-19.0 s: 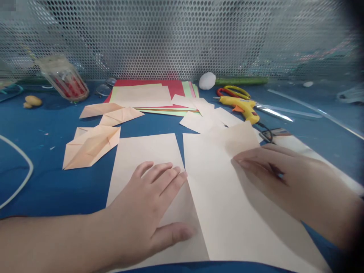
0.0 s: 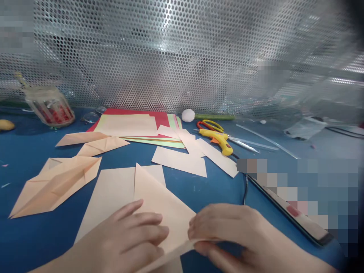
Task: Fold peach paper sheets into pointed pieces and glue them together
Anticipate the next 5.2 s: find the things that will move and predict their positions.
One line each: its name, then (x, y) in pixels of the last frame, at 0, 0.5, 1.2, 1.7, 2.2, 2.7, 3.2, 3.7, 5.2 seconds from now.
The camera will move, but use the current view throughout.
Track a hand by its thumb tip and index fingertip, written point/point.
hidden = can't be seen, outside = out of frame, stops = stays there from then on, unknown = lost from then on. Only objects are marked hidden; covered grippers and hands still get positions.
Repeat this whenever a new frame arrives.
peach paper sheet: (168, 216) (172, 220) (177, 217) (177, 216) (177, 212) (174, 212) (173, 214) (172, 213) (166, 212)
left hand: (145, 247)/(164, 257) (137, 222)/(163, 211) (141, 227)/(164, 202) (138, 226)/(162, 205) unknown
right hand: (198, 241)/(190, 256) (202, 221)/(179, 214) (206, 205)/(192, 217) (204, 232)/(191, 229) (202, 233)/(193, 244) (204, 228)/(186, 249) (210, 229)/(183, 249) (207, 230)/(185, 245) (198, 235)/(179, 237)

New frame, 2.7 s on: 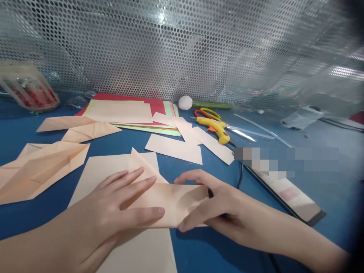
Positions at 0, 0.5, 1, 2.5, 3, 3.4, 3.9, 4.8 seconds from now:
peach paper sheet: (166, 199) (164, 200) (164, 200) (157, 199) (153, 200) (153, 199) (151, 199) (148, 200)
left hand: (133, 221)/(160, 210) (131, 218)/(166, 227) (126, 228)/(165, 227) (136, 198)/(149, 169) (140, 229)/(149, 171) (139, 217)/(150, 172) stops
right hand: (196, 214)/(177, 235) (202, 214)/(173, 235) (199, 215)/(176, 231) (189, 221)/(170, 223) (183, 231)/(156, 231) (182, 229)/(154, 230) outside/(141, 233) outside/(140, 224)

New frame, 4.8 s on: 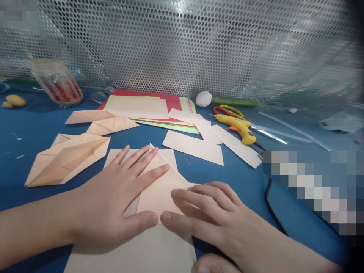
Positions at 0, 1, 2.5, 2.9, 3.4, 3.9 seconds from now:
peach paper sheet: (169, 196) (168, 198) (175, 199) (178, 199) (181, 198) (183, 199)
left hand: (162, 212)/(169, 168) (160, 213)/(168, 168) (155, 221)/(169, 169) (150, 216)/(170, 169) (147, 212)/(184, 206) (140, 215)/(186, 224)
right hand: outside/(161, 219) outside/(158, 226) (215, 243)/(202, 238) (209, 232)/(198, 202) (209, 211)/(198, 203) (219, 207)/(199, 229)

